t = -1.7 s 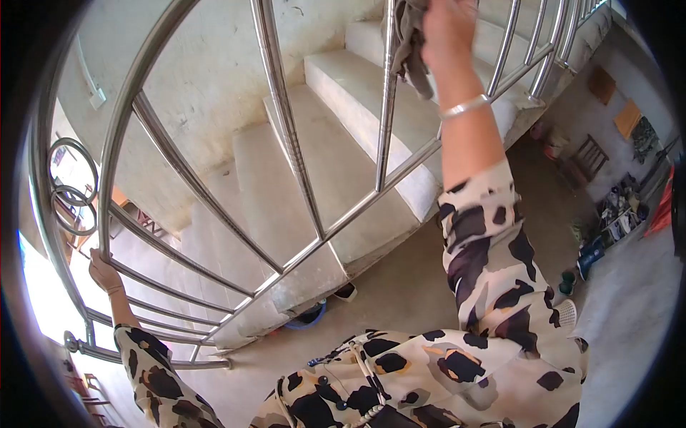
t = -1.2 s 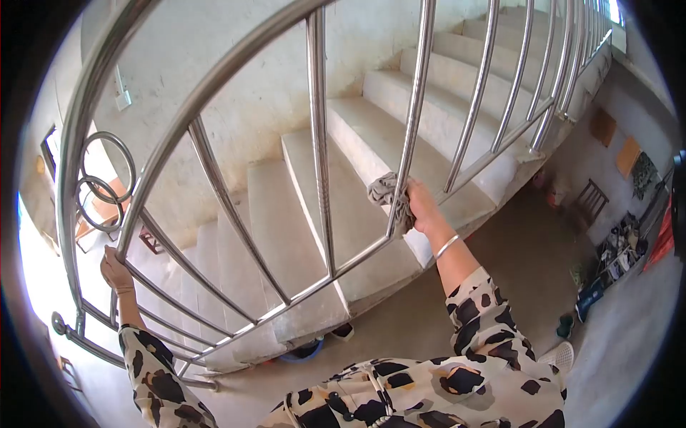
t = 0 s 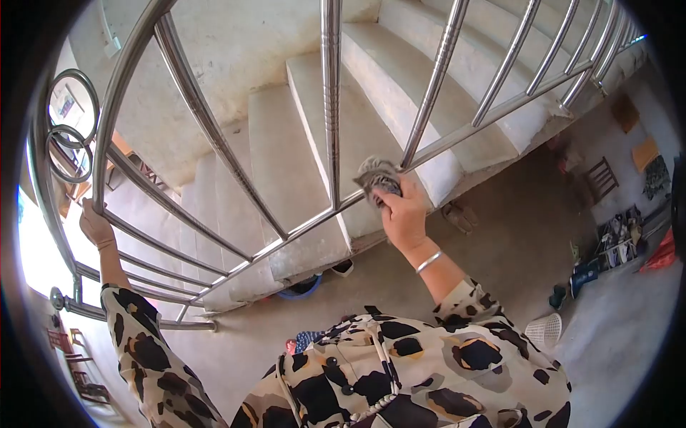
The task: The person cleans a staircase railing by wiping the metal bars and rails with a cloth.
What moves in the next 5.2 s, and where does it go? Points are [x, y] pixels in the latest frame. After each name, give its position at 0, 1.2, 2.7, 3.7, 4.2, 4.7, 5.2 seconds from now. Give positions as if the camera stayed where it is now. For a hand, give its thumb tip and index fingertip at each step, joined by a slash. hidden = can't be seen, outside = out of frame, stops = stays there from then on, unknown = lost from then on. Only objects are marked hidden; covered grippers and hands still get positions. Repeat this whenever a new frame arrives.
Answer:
gray cleaning cloth: [378, 179] [376, 174] outside [322, 206] [209, 124] [266, 223] [245, 227]
right hand: [388, 204]/[377, 189] [372, 193]/[373, 171] outside [327, 220]/[319, 201] [224, 103]/[228, 79] [269, 191]/[274, 177] [253, 243]/[237, 235]

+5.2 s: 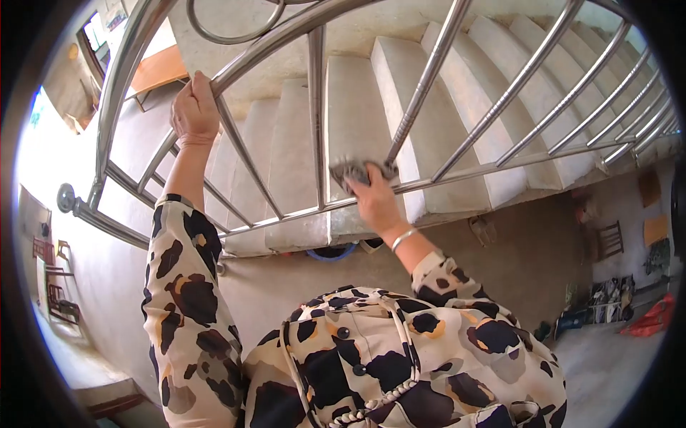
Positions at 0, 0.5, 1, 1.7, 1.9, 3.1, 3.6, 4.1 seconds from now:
gray cleaning cloth: [359, 173] [468, 86] [392, 183] [386, 196] [371, 218] [348, 197] [345, 103] [330, 211]
right hand: [360, 191]/[349, 178] [474, 104]/[487, 79] [396, 199]/[393, 180] [378, 216]/[377, 198] [375, 211]/[373, 197] [348, 219]/[350, 216] [344, 119]/[361, 82] [329, 212]/[334, 192]

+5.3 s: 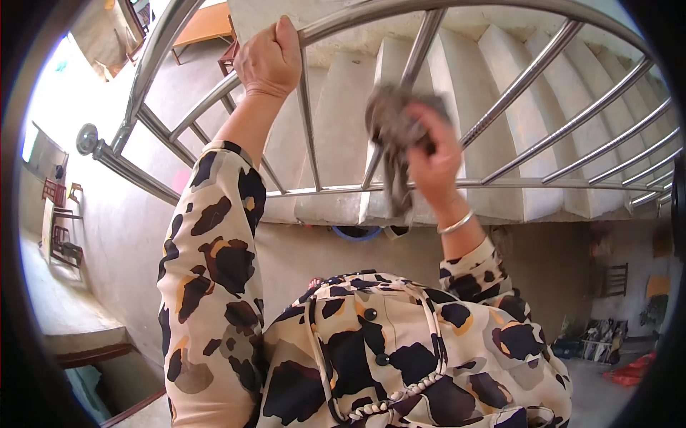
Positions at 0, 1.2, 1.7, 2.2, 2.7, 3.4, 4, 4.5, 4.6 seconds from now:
gray cleaning cloth: [399, 126] [321, 184] [313, 101] [350, 199] [488, 118] [486, 161] [543, 178] [508, 197] [556, 197]
left hand: [287, 19]/[288, 40] [297, 19]/[284, 56] [308, 21]/[302, 40] [296, 25]/[291, 51] [280, 19]/[275, 56] [259, 18]/[255, 52] unknown
right hand: [419, 143]/[412, 110] [322, 186]/[323, 173] [331, 89]/[335, 69] [354, 200]/[354, 185] [477, 148]/[486, 127] [486, 185]/[488, 167] [537, 193]/[551, 178] [508, 205]/[522, 190] [565, 202]/[581, 193]

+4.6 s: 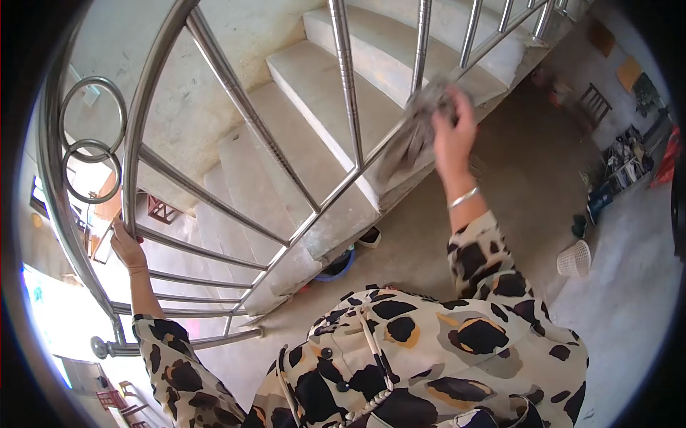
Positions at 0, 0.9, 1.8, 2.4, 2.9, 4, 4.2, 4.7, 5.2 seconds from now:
gray cleaning cloth: [424, 120] [497, 17] [475, 62] outside outside outside hidden outside outside
left hand: [115, 216]/[132, 229] [107, 227]/[128, 239] [119, 238]/[119, 233] unknown
right hand: [438, 114]/[447, 90] [497, 31]/[496, 14] [484, 68]/[478, 54] outside outside outside unknown

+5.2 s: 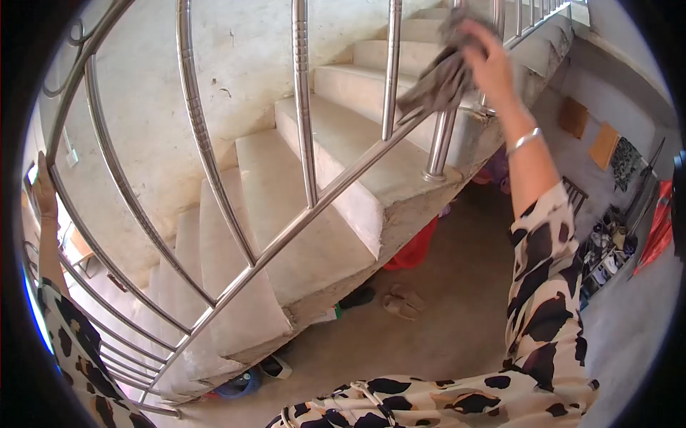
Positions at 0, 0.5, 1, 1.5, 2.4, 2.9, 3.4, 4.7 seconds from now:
gray cleaning cloth: [450, 64] [444, 39] [484, 74] [448, 147] [430, 125] [429, 66] outside outside
left hand: [46, 155]/[50, 159] [43, 163]/[47, 167] [44, 160]/[47, 170] [41, 157]/[43, 171] [41, 160]/[38, 149] [40, 163]/[39, 149] [43, 165]/[42, 155] unknown
right hand: [469, 48]/[464, 27] [442, 67]/[437, 57] [481, 73]/[496, 57] [442, 167]/[450, 158] [422, 94]/[426, 85] [436, 37]/[440, 25] outside outside

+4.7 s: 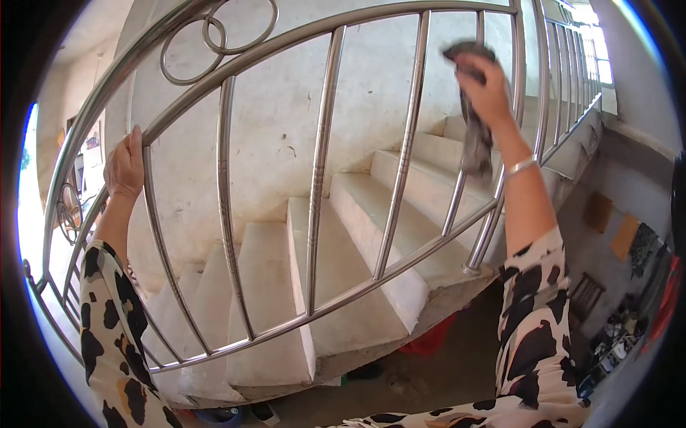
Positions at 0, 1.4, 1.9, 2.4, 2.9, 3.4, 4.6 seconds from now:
gray cleaning cloth: [473, 86] [357, 130] [323, 288] [431, 214] [381, 295] [407, 251] [373, 286]
left hand: [135, 128]/[137, 140] [144, 133]/[145, 141] [161, 142]/[159, 145] [163, 140]/[160, 139] [159, 138]/[157, 132] stops
right hand: [460, 75]/[459, 60] [345, 73]/[340, 62] [309, 301]/[307, 285] [421, 226]/[419, 211] [363, 314]/[356, 306] [403, 251]/[407, 230] [367, 297]/[370, 271]

